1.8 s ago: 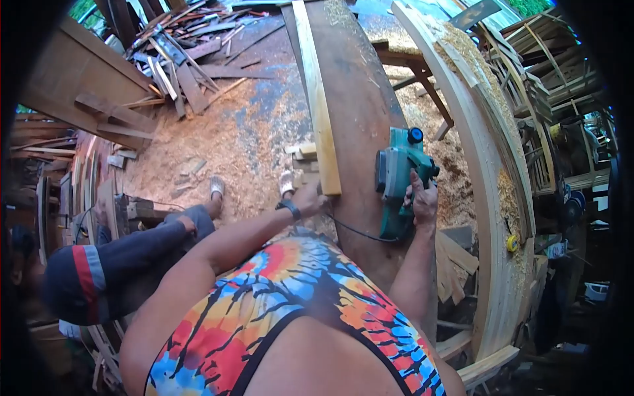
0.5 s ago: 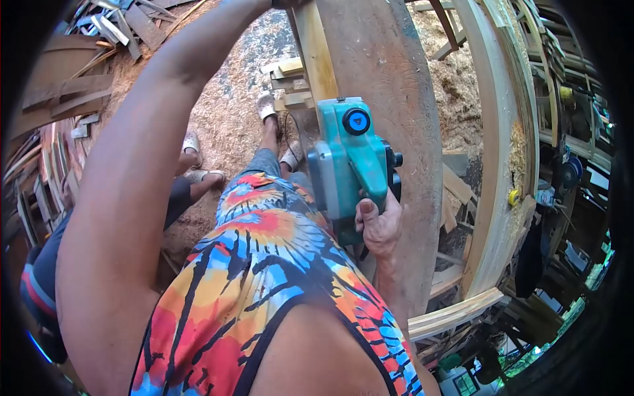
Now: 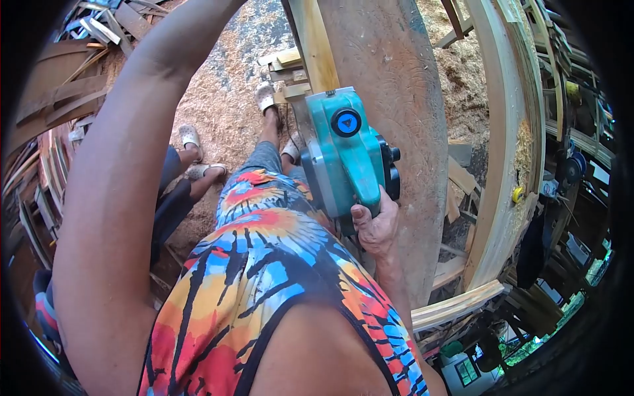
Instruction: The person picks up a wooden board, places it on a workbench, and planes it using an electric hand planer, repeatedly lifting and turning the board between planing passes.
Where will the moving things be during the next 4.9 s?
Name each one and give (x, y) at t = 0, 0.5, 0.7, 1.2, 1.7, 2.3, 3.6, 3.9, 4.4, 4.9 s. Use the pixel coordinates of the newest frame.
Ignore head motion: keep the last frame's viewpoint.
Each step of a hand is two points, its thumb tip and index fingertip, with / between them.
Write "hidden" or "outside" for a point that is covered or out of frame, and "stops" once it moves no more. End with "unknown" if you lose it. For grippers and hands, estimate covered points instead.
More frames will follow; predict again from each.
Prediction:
teal electric hand planer: (352, 160) (344, 140) (340, 132) (332, 81) (315, 28) outside outside outside hidden hidden
long pale wooden board: (308, 17) (306, 13) (305, 11) (299, 1) (299, 1) (299, 1) (307, 9) outside outside outside

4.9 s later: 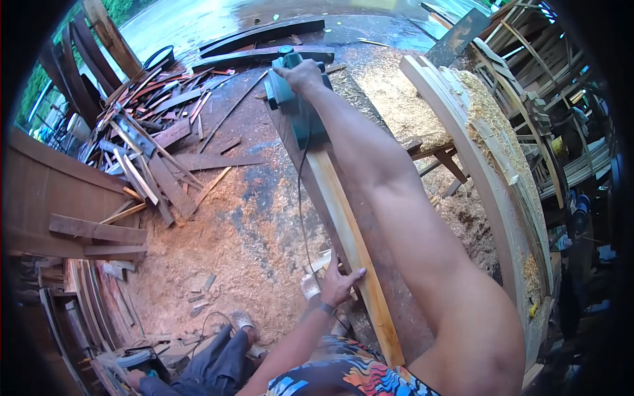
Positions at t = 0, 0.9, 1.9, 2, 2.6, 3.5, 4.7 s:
teal electric hand planer: (295, 95) (446, 336) (451, 336) stops
long pale wooden board: (339, 208) (358, 250) (367, 278) (367, 285) outside outside outside
left hand: (363, 270)/(339, 245) (382, 335)/(365, 311) (396, 357)/(391, 356) (393, 359)/(389, 358) outside outside outside
right hand: (273, 71)/(293, 83) (452, 335)/(456, 334) (456, 332)/(460, 327) (455, 331)/(460, 325) (455, 332)/(459, 325) (454, 328)/(458, 319) (454, 330)/(460, 324)

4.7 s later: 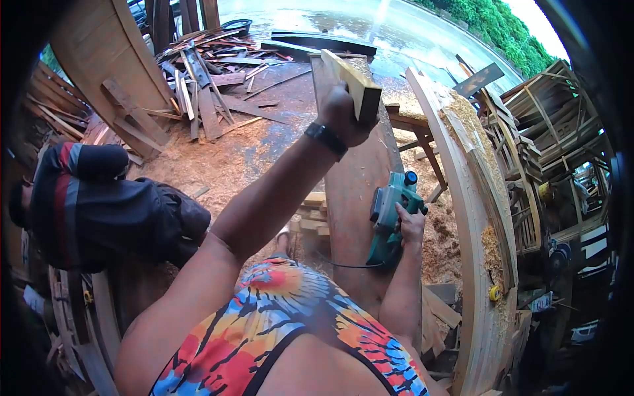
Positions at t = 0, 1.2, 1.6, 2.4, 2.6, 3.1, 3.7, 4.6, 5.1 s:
long pale wooden board: (347, 77) (339, 114) (332, 147) (338, 150) (338, 150) (338, 150) (338, 150) (333, 144) (350, 81)
left hand: (354, 83)/(369, 87) (353, 128)/(360, 140) (344, 212)/(327, 191) unknown

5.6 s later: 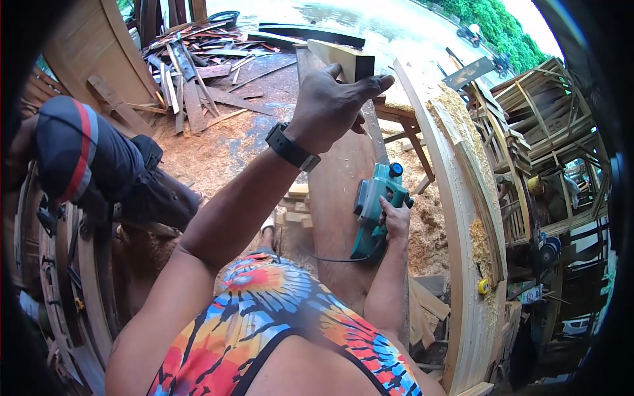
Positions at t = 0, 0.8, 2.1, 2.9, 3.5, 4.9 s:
teal electric hand planer: (378, 206) (379, 206) (349, 205) (316, 126) (310, 50) (316, 137)
long pale wooden board: (337, 57) (333, 111) (323, 126) stops
left hand: (387, 81)/(370, 86) (366, 180)/(343, 134) (301, 272)/(307, 267) (266, 195)/(266, 195) (269, 119)/(272, 124) (270, 202)/(267, 202)
right hand: (381, 197)/(388, 196) (380, 197)/(388, 195) (368, 188)/(366, 198) (317, 130)/(323, 137) (310, 33)/(313, 41) (325, 139)/(324, 158)

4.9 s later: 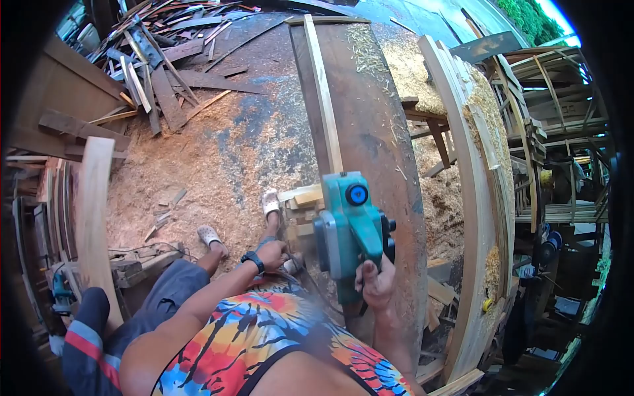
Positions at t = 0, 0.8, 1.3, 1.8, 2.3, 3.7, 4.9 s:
teal electric hand planer: (351, 236) (312, 41) (326, 59) (407, 289) (406, 304) (407, 306) (411, 310)
long pale wooden board: (329, 124) (329, 124) (329, 124) (329, 124) (328, 153) (407, 154) (433, 279)
left hand: (287, 256)/(283, 253) (273, 168)/(269, 174) (270, 191)/(267, 208) (332, 255)/(326, 238) (355, 284)/(324, 257) (468, 389)/(463, 334) (452, 373)/(445, 328)
right hand: (369, 265)/(361, 259) (318, 16)/(321, 36) (354, 34)/(341, 53) (441, 288)/(421, 286) (428, 308)/(417, 297) (428, 307)/(416, 297) (428, 311)/(416, 305)

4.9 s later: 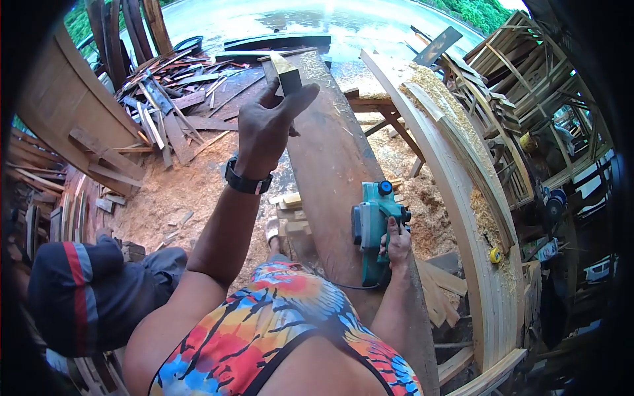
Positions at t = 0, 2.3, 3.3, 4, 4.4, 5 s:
teal electric hand planer: (377, 228) (327, 227) (302, 169) (281, 104) (272, 74) (268, 51)
long pale wooden board: (282, 68) (300, 152) (278, 117) stops
left hand: (313, 93)/(303, 86) (297, 126)/(294, 111) (285, 117)/(284, 108) (290, 219)/(286, 222) (263, 161)/(263, 171) (256, 131)/(260, 135)
right hand: (392, 218)/(385, 226) (338, 249)/(339, 260) (309, 167)/(313, 184) (281, 81)/(288, 100) (269, 52)/(276, 66) (258, 35)/(267, 40)

